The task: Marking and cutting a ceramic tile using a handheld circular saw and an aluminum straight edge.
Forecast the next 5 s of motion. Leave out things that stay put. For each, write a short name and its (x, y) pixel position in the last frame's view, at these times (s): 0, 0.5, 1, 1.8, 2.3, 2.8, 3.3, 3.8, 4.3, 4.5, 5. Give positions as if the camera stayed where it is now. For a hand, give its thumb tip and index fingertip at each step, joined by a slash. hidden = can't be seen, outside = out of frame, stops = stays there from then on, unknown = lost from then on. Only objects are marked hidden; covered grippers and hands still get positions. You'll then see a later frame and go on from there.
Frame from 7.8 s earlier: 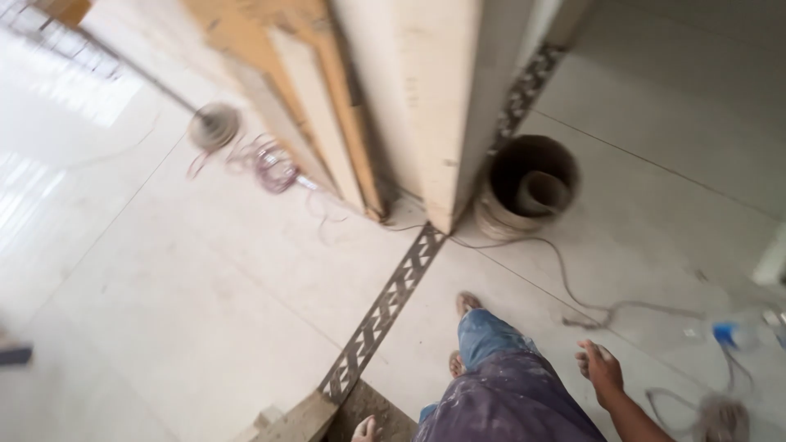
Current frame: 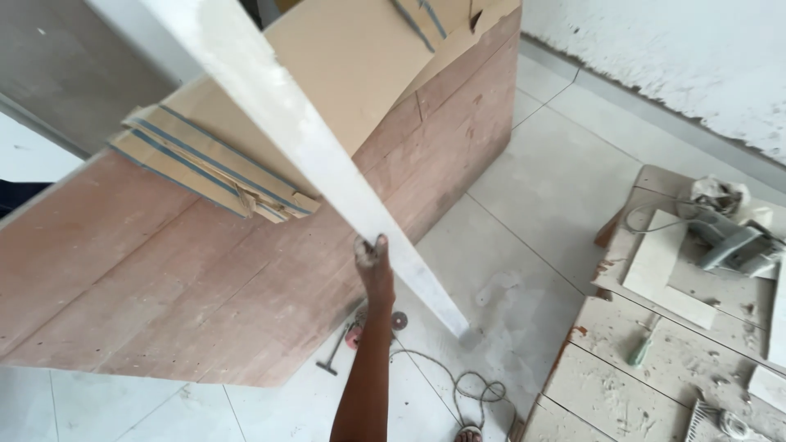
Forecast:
long aluminum straight edge: (329, 172) outside outside outside outside outside outside outside outside outside outside
left hand: (381, 243)/(377, 242) outside outside outside outside outside outside outside outside outside outside

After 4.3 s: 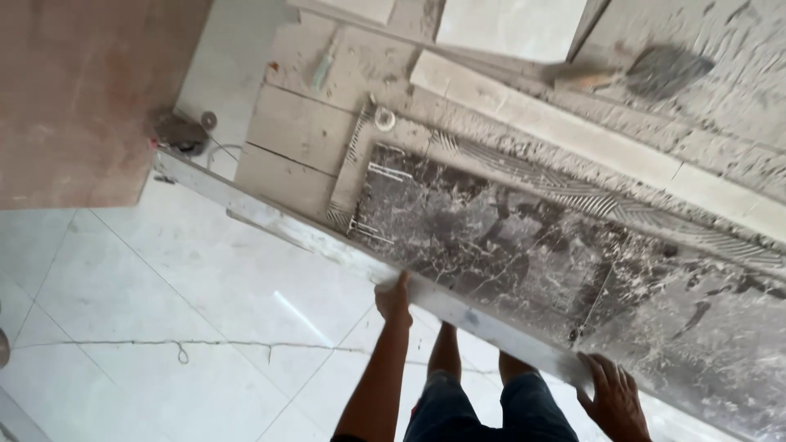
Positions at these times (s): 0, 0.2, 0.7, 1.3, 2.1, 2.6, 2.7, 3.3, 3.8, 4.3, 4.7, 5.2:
long aluminum straight edge: (473, 322) (474, 315) (479, 309) (483, 312) (490, 311) (489, 306) (490, 306) (489, 305) (488, 310) (476, 311) stops
left hand: (408, 272)/(387, 286) (410, 269)/(389, 283) (420, 268)/(397, 290) (414, 269)/(409, 277) (413, 267)/(407, 275) (412, 264)/(408, 278) (412, 263)/(407, 278) (412, 264)/(407, 278) (416, 264)/(415, 269) (414, 266)/(399, 284) stops
right hand: (578, 390)/(584, 352) (574, 378)/(579, 340) (577, 371)/(581, 335) (572, 365)/(580, 334) (577, 359)/(586, 335) (578, 354)/(587, 328) (578, 353)/(587, 327) (580, 350)/(588, 325) (575, 357)/(585, 331) (575, 368)/(589, 341) stops

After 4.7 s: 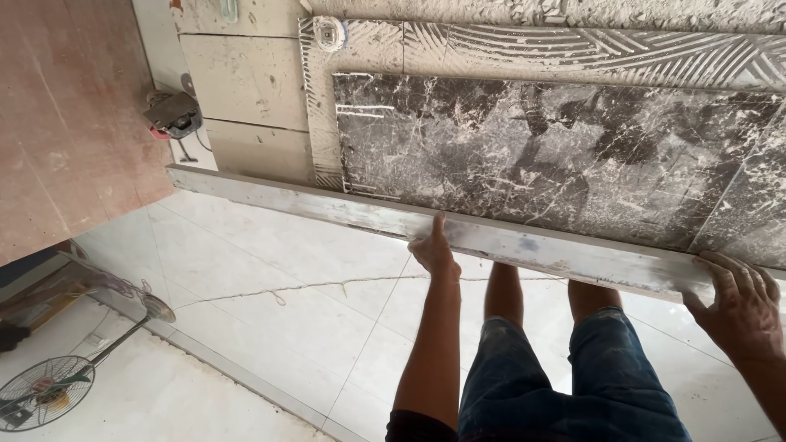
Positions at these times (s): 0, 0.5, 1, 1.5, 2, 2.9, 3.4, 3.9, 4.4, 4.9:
long aluminum straight edge: (534, 248) (535, 248) (533, 246) (540, 248) (543, 246) (526, 245) (527, 252) (519, 248) (494, 248) (504, 245)
left hand: (442, 212)/(425, 236) (442, 211)/(424, 237) (442, 210)/(426, 234) (438, 214)/(435, 224) (436, 212)/(434, 221) (460, 220)/(382, 211) (461, 227)/(383, 217) (465, 229)/(386, 220) (477, 225)/(416, 215) (468, 223)/(397, 214)
right hand: (683, 294)/(706, 263) (684, 297)/(705, 261) (687, 295)/(703, 258) (677, 290)/(693, 255) (679, 289)/(694, 253) (677, 290)/(702, 253) (681, 289)/(712, 256) (673, 264)/(696, 225) (556, 267)/(574, 235) (658, 11)/(647, 6)

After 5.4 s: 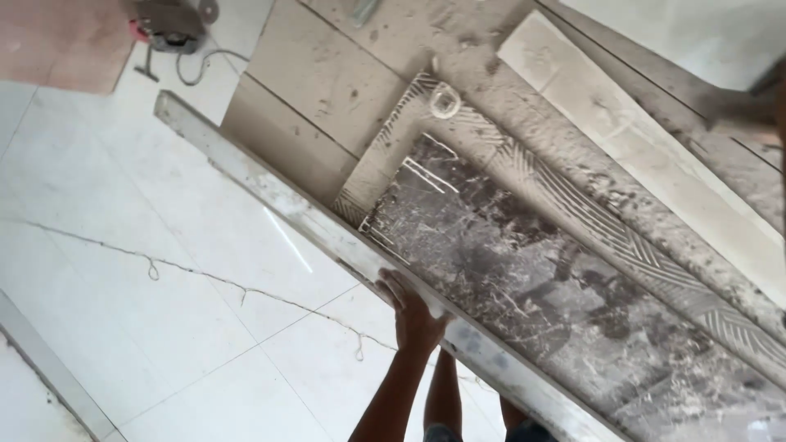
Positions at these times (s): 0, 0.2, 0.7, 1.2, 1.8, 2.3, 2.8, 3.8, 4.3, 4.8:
long aluminum straight edge: (473, 346) (470, 343) (465, 348) (450, 347) (462, 345) (468, 359) (468, 353) (470, 353) (471, 365) (467, 363)
thin dark pencil: (634, 158) (565, 187) (409, 253) (364, 246) (361, 245) (413, 289) (439, 310) (488, 348) hidden hidden
right hand: (620, 111)/(632, 112) (577, 139)/(584, 136) (433, 261)/(428, 243) (393, 256)/(370, 235) (390, 252)/(391, 251) (442, 294)/(445, 292) (404, 265)/(408, 261) (517, 356)/(515, 350) (407, 261)/(407, 260) (393, 251)/(396, 263)

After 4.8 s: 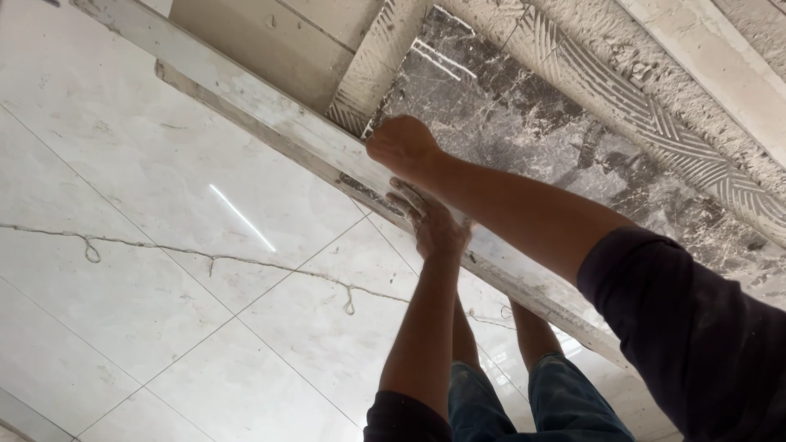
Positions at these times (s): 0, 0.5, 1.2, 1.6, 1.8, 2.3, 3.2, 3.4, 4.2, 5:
long aluminum straight edge: (489, 252) (485, 254) (494, 253) (499, 258) (500, 260) (501, 259) (501, 258) (501, 258) (502, 260) (472, 258)
thin dark pencil: hidden hidden (581, 285) (580, 260) (531, 240) (585, 285) (629, 314) (627, 313) (611, 304) hidden
left hand: (469, 212)/(405, 181) (458, 215)/(416, 177) (464, 219)/(397, 179) (461, 217)/(392, 179) (459, 219)/(389, 178) (456, 219)/(387, 179) (454, 216)/(386, 178) (455, 217)/(387, 178) (458, 216)/(387, 180) (457, 218)/(392, 189)
right hand: (405, 145)/(410, 155) (440, 202)/(448, 200) (602, 296)/(585, 278) (595, 278)/(573, 260) (547, 253)/(532, 240) (611, 306)/(594, 291) (649, 330)/(633, 313) (646, 329)/(631, 313) (631, 325)/(624, 310) (412, 164)/(415, 163)

